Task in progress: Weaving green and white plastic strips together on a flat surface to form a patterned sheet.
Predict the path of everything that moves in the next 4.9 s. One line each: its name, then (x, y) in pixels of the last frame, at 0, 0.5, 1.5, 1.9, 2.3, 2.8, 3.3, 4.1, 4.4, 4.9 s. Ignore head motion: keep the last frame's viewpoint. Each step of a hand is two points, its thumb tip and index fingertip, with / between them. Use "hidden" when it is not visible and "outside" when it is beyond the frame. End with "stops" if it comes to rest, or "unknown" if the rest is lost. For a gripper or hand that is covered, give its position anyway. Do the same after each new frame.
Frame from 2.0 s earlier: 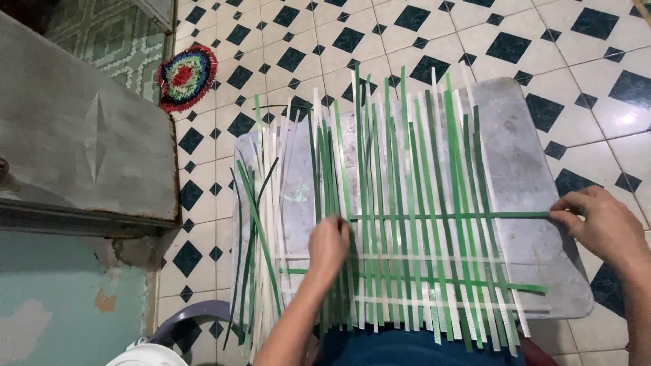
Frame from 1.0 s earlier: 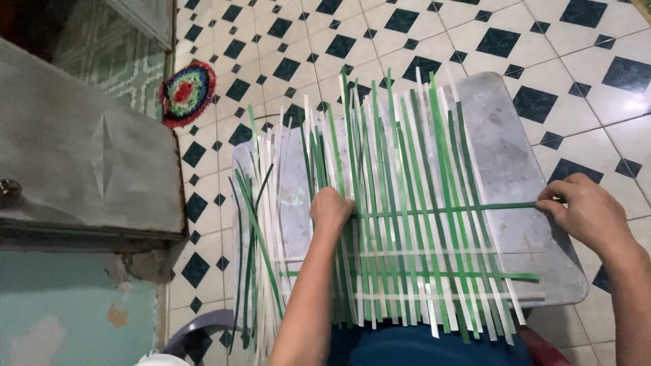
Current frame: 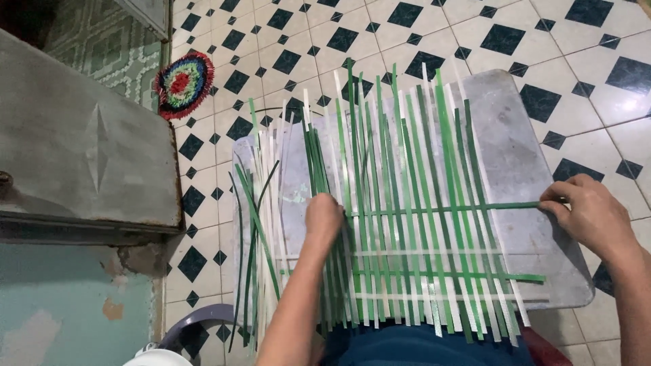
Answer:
dark green plastic weaving strip: (448, 209) (446, 209) (436, 208) stops
left hand: (335, 210)/(339, 218) (319, 198)/(318, 211) (341, 243)/(339, 244) (329, 233)/(324, 226) (328, 233)/(322, 225) (333, 236)/(332, 232) (336, 234)/(336, 240) (334, 230)/(324, 220) stops
right hand: (545, 204)/(547, 203) (541, 206)/(542, 202) (531, 205)/(533, 198) (527, 204)/(526, 198) stops

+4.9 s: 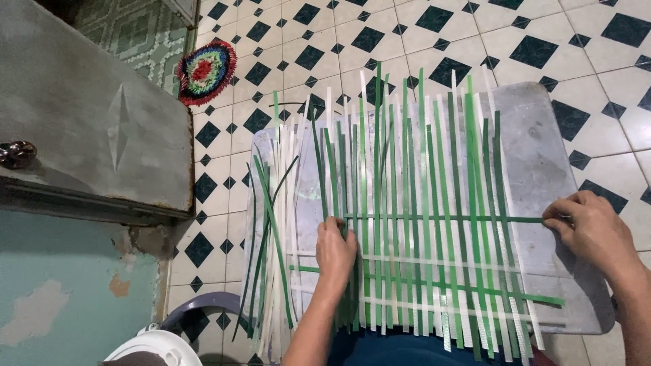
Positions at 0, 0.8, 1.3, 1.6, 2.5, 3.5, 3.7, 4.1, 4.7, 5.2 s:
left hand: (349, 231)/(341, 224) (348, 238)/(349, 237) (349, 238)/(349, 238) (348, 239)/(347, 238) (334, 235)/(322, 244) (326, 243)/(327, 241) (337, 238)/(326, 236) (331, 238)/(330, 236) (333, 237)/(330, 235) (348, 231)/(341, 230)

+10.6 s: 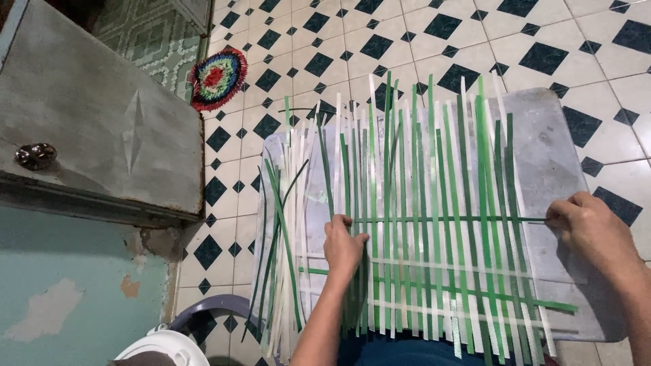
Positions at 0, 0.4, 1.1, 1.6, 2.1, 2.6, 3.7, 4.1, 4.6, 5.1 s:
left hand: (366, 234)/(349, 223) (367, 233)/(351, 217) (347, 228)/(352, 219) (343, 221)/(349, 220) (351, 239)/(345, 230) (344, 234)/(339, 232) (344, 236)/(343, 235) (338, 236)/(334, 231) (339, 237)/(334, 233) (342, 232)/(340, 232)

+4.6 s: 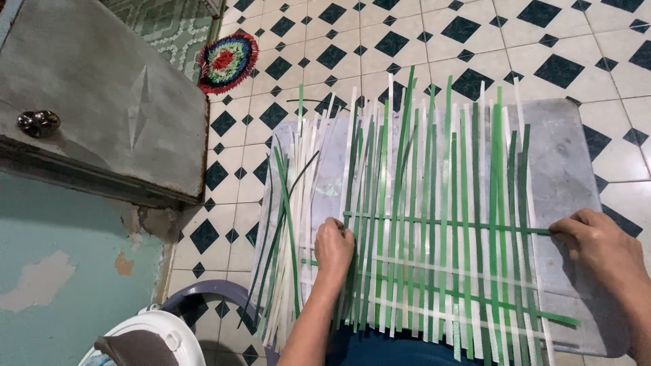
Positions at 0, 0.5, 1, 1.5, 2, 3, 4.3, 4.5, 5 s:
left hand: (344, 231)/(339, 228) (348, 227)/(346, 227) (350, 227)/(347, 225) (375, 252)/(374, 235) (373, 250)/(373, 231) (374, 253)/(379, 229) (376, 254)/(380, 229) (375, 252)/(377, 227) (375, 253)/(373, 225)

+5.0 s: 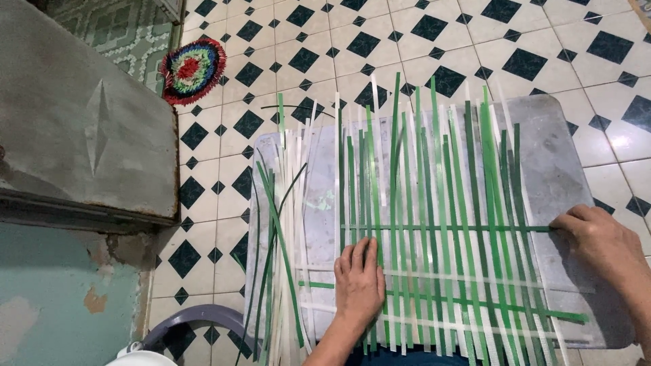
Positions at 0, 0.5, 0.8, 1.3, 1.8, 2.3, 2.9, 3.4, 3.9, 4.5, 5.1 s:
left hand: (379, 269)/(374, 239) (379, 268)/(376, 239) (376, 267)/(377, 240) (379, 270)/(377, 238) (377, 269)/(374, 239) (387, 267)/(366, 242) (386, 263)/(368, 240) (374, 259)/(363, 238) (382, 262)/(361, 239) (359, 257)/(360, 240) (363, 251)/(356, 237)

